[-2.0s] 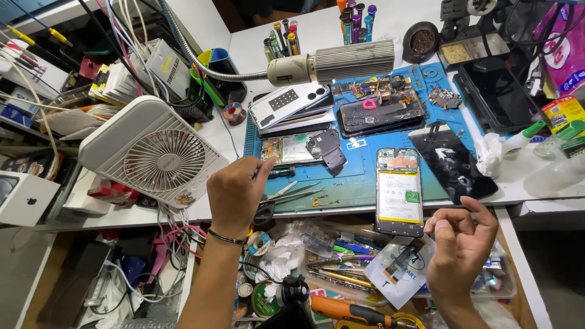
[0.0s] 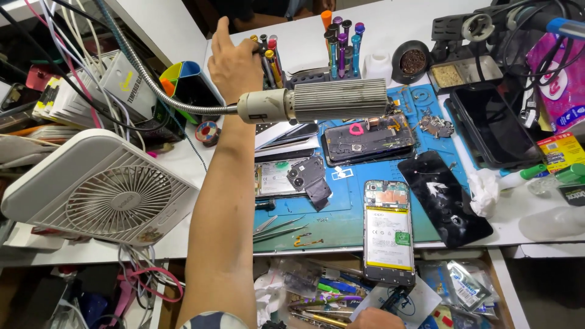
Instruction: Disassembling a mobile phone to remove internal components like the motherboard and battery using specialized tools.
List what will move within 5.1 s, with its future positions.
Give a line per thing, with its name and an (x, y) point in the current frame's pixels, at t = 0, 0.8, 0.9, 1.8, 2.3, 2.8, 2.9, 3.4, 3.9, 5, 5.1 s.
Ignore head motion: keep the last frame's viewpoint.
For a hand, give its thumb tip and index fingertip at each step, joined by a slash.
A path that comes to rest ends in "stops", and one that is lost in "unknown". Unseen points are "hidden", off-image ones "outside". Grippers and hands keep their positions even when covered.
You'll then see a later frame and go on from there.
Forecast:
blue tube-shaped tool with black ends: hidden outside outside outside outside (345, 321) (347, 320) (349, 319) outside (346, 190) (346, 190)
small dark ring cap: hidden hidden hidden hidden hidden hidden hidden (222, 226) (244, 225) stops
left hand: (254, 54)/(254, 52) outside/(362, 318) outside/(358, 326) outside outside (239, 229)/(244, 215) (243, 230)/(246, 217) (243, 224)/(243, 216) outside/(358, 323) (354, 214)/(315, 165) (359, 239)/(315, 191)
right hand: outside outside/(350, 290) outside outside outside outside outside (333, 327)/outside outside (336, 325)/(325, 315) (342, 315)/(326, 301)

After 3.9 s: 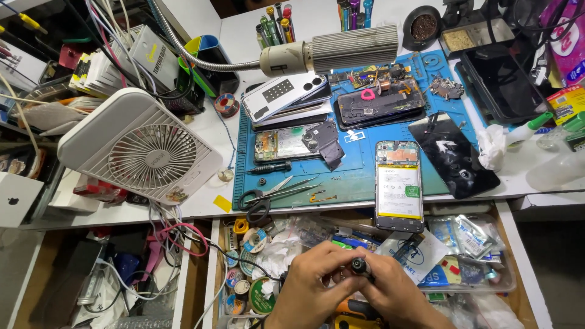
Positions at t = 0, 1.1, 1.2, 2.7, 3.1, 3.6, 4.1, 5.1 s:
blue tube-shaped tool with black ends: (362, 268) (356, 148) stops
metal tweezers: (294, 190) (294, 190) (294, 190) (294, 190) (294, 190) (294, 190) (292, 185) (359, 198)
white packet with flex cable: (415, 255) (415, 255) (415, 255) (415, 255) (399, 265) (400, 274) stops
left hand: (363, 278)/(367, 252) (363, 167)/(326, 122) (368, 182)/(327, 137) (349, 271)/(361, 258) (356, 275)/(369, 272) (310, 240)/(321, 229) (280, 193)/(280, 184) (392, 213)/(368, 222)
right hand: (351, 273)/(345, 272) (346, 265)/(336, 259) (352, 255)/(337, 247) (439, 163)/(433, 157) (430, 134)/(437, 128) (417, 200)/(415, 194) (403, 235)/(401, 227) (418, 240)/(426, 184)

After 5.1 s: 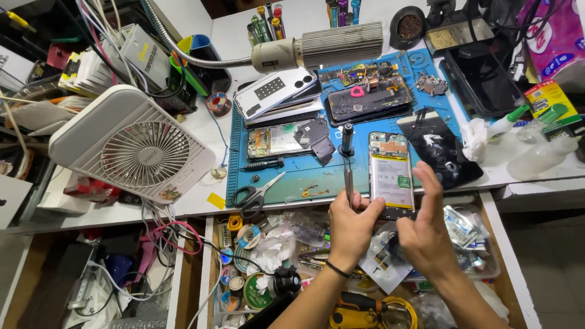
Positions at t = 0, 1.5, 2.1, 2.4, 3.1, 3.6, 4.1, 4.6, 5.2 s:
blue tube-shaped tool with black ends: (347, 140) (347, 140) (347, 140) (347, 140) (347, 140) (349, 137) (419, 206) (439, 198) (456, 221)
opened phone with yellow-edged battery: (390, 175) (391, 201) (388, 177) stops
metal tweezers: (349, 186) (355, 206) (350, 187) (345, 198) (274, 178) (272, 183) stops
left hand: (381, 199)/(359, 209) (377, 227)/(348, 228) (374, 197)/(360, 206) (359, 201)/(339, 219) (272, 188)/(272, 174) (356, 135)/(349, 123) (397, 216)/(389, 184) (374, 231)/(385, 211) (416, 233)/(407, 205)
right hand: (406, 225)/(413, 170) (400, 204)/(397, 213) (410, 201)/(402, 202) (409, 200)/(406, 205) (421, 191)/(424, 208) (435, 186)/(436, 192) (426, 203)/(398, 184) (452, 189)/(433, 188) (453, 218)/(444, 214)

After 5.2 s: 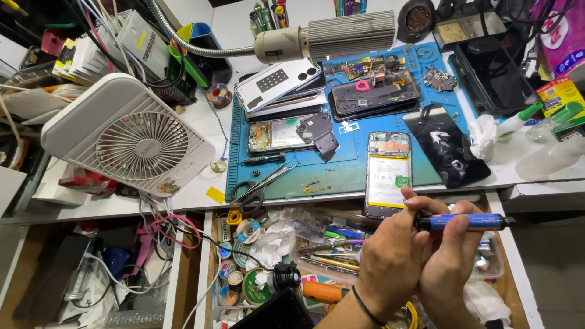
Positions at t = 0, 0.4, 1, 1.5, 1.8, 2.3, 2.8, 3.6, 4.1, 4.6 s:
blue tube-shaped tool with black ends: (464, 222) (465, 221) (462, 203) (459, 203) (468, 202) (473, 200) (456, 202) (445, 220) (401, 242) (388, 250)
black round cap: hidden hidden (345, 193) (282, 189) stops
silver perforated-handle blade tool: hidden hidden hidden hidden hidden hidden (335, 277) (404, 270) hidden hidden
left hand: (424, 234)/(414, 204) (418, 228)/(420, 200) (338, 201)/(348, 202) (279, 178)/(262, 206) (330, 259)/(347, 251) (304, 264)/(311, 246) (353, 271)/(354, 263) (400, 295)/(403, 292) (378, 262)/(383, 278) (363, 267)/(377, 243)
right hand: (463, 219)/(453, 214) (459, 220)/(457, 210) (475, 196)/(454, 196) (471, 197)/(451, 199) (480, 198)/(458, 196) (480, 199)/(463, 198) (475, 193)/(449, 197) (450, 222)/(427, 221) (384, 253)/(372, 239) (369, 258)/(363, 250)

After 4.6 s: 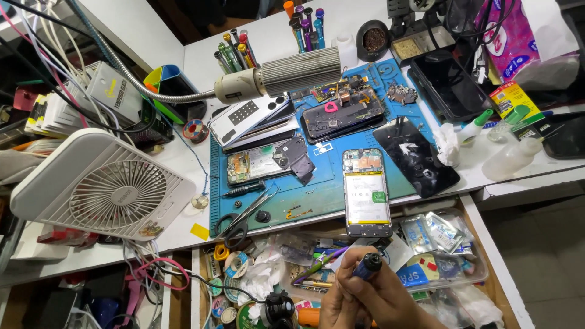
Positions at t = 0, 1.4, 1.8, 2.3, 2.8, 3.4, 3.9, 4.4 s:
blue tube-shaped tool with black ends: (367, 268) (393, 266) (399, 253) (357, 267) (326, 188) stops
metal tweezers: (250, 209) (250, 209) (250, 209) (250, 209) (250, 209) (250, 209) (262, 201) (268, 251)
silver perforated-handle blade tool: hidden (327, 271) (324, 286) stops
left hand: (350, 286)/(362, 259) (331, 281)/(330, 275) (338, 303)/(331, 254) (364, 278)/(365, 261) (342, 193)/(334, 193) (221, 235)/(232, 188) (261, 210)/(256, 204) (290, 236)/(285, 256)
right hand: (351, 277)/(345, 270) (385, 275)/(371, 257) (389, 263)/(377, 246) (352, 281)/(338, 234) (406, 231)/(418, 188) (416, 217)/(426, 190) (423, 216)/(437, 190) (430, 207)/(438, 186)

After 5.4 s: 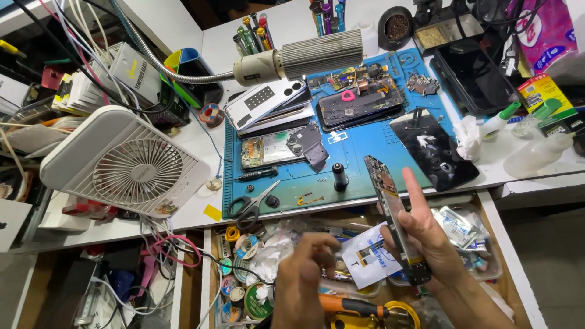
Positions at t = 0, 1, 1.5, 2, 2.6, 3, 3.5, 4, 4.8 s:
opened phone with yellow-edged battery: (397, 219) (390, 221) (398, 221) (398, 223) (395, 224) (395, 224) (394, 224) (392, 224) (386, 234)
metal tweezers: hidden (314, 177) (309, 167) (314, 165) (319, 162) (320, 163) (320, 160) (337, 181) (363, 214)
left hand: (306, 263)/(341, 250) (307, 185)/(308, 169) (296, 180)/(299, 170) (292, 181)/(309, 164) (291, 183)/(314, 161) (290, 184)/(314, 162) (291, 178)/(313, 161) (334, 198)/(334, 182) (348, 225)/(358, 216)
right hand: (401, 216)/(406, 169) (394, 216)/(390, 209) (401, 212)/(398, 206) (401, 214)/(397, 207) (398, 213)/(395, 206) (398, 214)/(395, 207) (397, 214)/(394, 206) (397, 216)/(394, 211) (390, 227)/(390, 219)

